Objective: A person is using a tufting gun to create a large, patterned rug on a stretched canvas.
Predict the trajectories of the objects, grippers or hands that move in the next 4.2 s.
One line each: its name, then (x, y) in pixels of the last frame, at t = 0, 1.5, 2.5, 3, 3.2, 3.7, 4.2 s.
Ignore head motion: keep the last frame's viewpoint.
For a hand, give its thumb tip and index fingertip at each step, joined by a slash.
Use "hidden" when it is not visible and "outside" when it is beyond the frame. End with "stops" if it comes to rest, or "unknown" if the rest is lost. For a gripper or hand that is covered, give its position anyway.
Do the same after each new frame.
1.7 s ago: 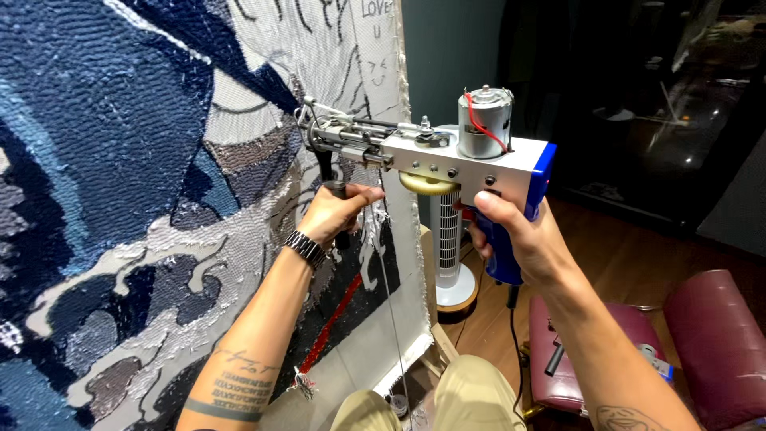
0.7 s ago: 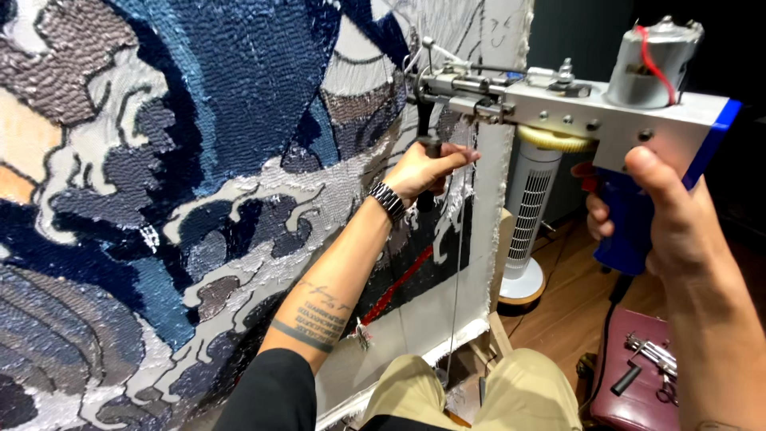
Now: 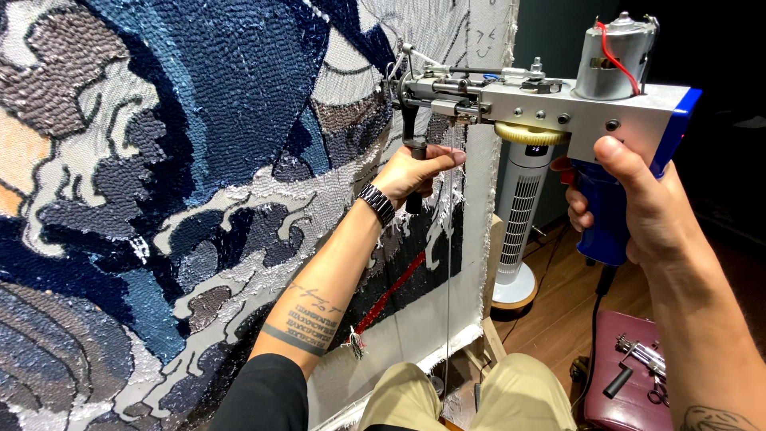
silver and blue tufting gun: (565, 114) (517, 116) (577, 130) (587, 131) (595, 134) (604, 143) (563, 136)
left hand: (461, 159)/(461, 160) (434, 138)/(438, 130) (463, 163)/(478, 158) (469, 167)/(488, 152) (469, 175)/(476, 171) (466, 184)/(473, 185) (451, 176)/(464, 178)
right hand: (595, 142)/(578, 135) (514, 153)/(519, 160) (592, 178)/(591, 163) (603, 177)/(602, 158) (612, 184)/(578, 177) (623, 194)/(600, 172) (579, 177)/(589, 182)

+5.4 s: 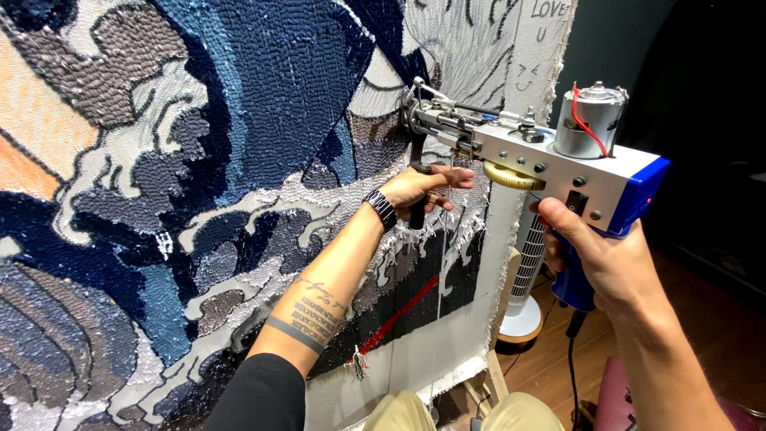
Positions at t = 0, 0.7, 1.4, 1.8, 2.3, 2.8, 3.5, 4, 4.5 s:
silver and blue tufting gun: (545, 162) (540, 157) (556, 150) (612, 170) (628, 169) (590, 163) (569, 157) (550, 158) (547, 154)
left hand: (455, 181)/(471, 174) (457, 174)/(469, 161) (461, 160)/(474, 161) (483, 176)/(498, 178) (492, 196)/(502, 195) (479, 195)/(490, 192) (472, 186)/(485, 181) (472, 178)/(479, 176) (465, 170)/(475, 173)
right hand: (544, 204)/(547, 208) (541, 203)/(546, 210) (561, 192)/(566, 190) (629, 218)/(604, 206) (650, 220)/(637, 196) (608, 207)/(613, 209) (577, 199)/(574, 206) (550, 202)/(564, 218) (544, 197)/(551, 204)

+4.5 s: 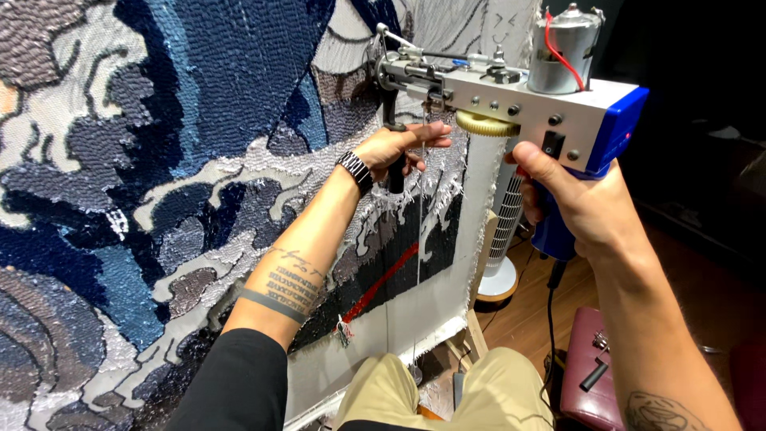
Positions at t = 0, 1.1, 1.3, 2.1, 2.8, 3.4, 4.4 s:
silver and blue tufting gun: (521, 105) (521, 111) (519, 115) (514, 100) (522, 94) (589, 107) (606, 112)
left hand: (438, 128)/(449, 132) (426, 128)/(432, 137) (423, 124)/(432, 133) (419, 108)/(427, 112) (427, 108)/(423, 115) (459, 139)/(458, 142) (467, 133)/(460, 133)
right hand: (518, 148)/(525, 156) (524, 155)/(528, 157) (520, 159)/(525, 165) (516, 143)/(521, 144) (526, 137)/(517, 142) (610, 156)/(595, 145) (625, 165)/(583, 157)

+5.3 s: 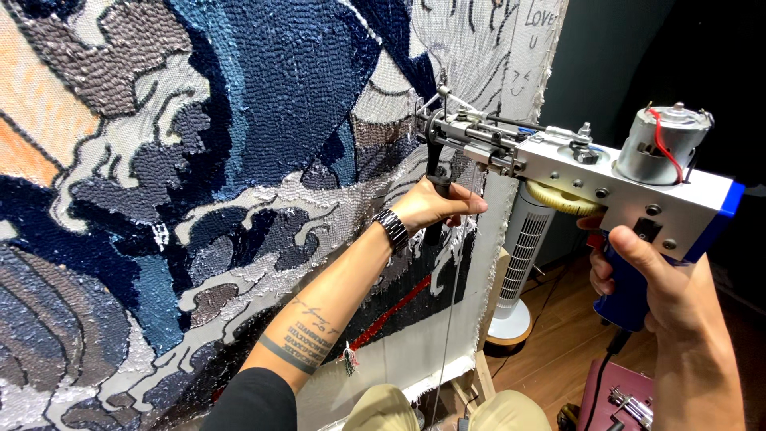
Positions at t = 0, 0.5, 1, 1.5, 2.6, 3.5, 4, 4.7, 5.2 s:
silver and blue tufting gun: (601, 186) (581, 175) (535, 171) (528, 172) (543, 158) (637, 184) (601, 184) (579, 178) (539, 170)
left hand: (484, 207)/(480, 208) (478, 207)/(477, 203) (464, 189)/(466, 176) (455, 184)/(458, 172) (449, 159)/(463, 159) (490, 184)/(489, 185) (477, 206)/(478, 209) (469, 206)/(467, 208) (457, 185)/(460, 178)
right hand: (614, 230)/(612, 216) (590, 216)/(579, 218) (537, 214)/(556, 212) (526, 211)/(538, 223) (543, 195)/(548, 204) (654, 240)/(631, 205) (616, 235)/(615, 226) (592, 219)/(595, 212) (543, 212)/(556, 222)

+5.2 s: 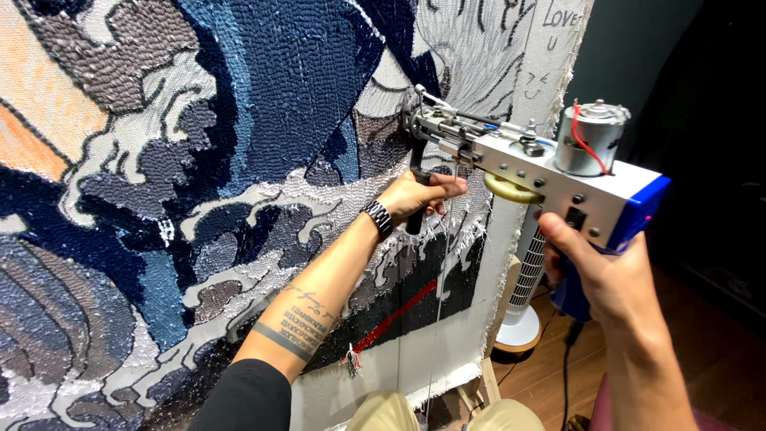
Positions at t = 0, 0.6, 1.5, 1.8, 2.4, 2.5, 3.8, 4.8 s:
silver and blue tufting gun: (542, 176) (527, 177) (561, 175) (620, 193) (582, 189) (577, 188) (523, 184) (530, 163)
left hand: (460, 190)/(463, 183) (453, 177)/(457, 167) (454, 180)/(469, 174) (484, 193)/(489, 190) (474, 206)/(484, 199) (472, 206)/(484, 198) (459, 183)/(461, 177) (449, 161)/(463, 154)
right hand: (545, 219)/(559, 229) (523, 218)/(533, 237) (570, 218)/(547, 213) (635, 247)/(626, 215) (593, 235)/(601, 225) (587, 230)/(596, 216) (522, 223)/(530, 245) (526, 204)/(533, 217)

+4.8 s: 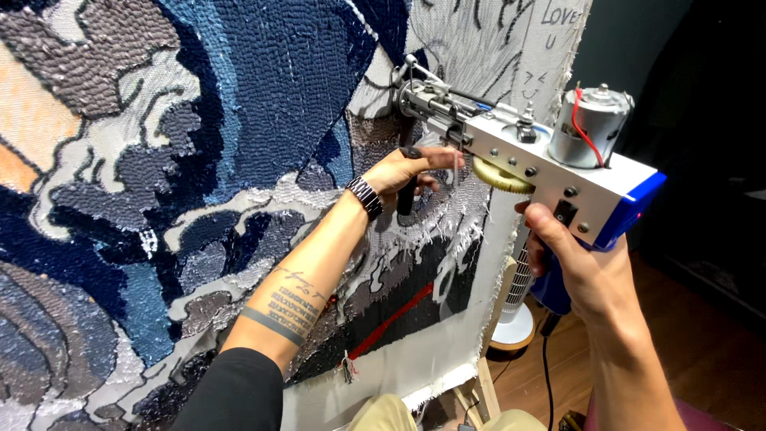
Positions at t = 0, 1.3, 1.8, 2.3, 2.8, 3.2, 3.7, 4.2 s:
silver and blue tufting gun: (533, 164) (595, 193) (582, 192) (544, 183) (531, 179) (535, 163) (546, 164) (615, 194)
left hand: (447, 162)/(460, 154) (477, 215)/(482, 209) (471, 211)/(481, 204) (457, 192)/(464, 182) (446, 182)/(456, 168) (449, 166)/(457, 160) (447, 166)/(457, 165) (481, 192)/(484, 190)
right hand: (531, 208)/(538, 222) (610, 244)/(614, 229) (594, 240)/(602, 235) (546, 229)/(555, 237) (532, 223)/(540, 241) (537, 207)/(538, 214) (549, 204)/(542, 205) (630, 246)/(620, 227)

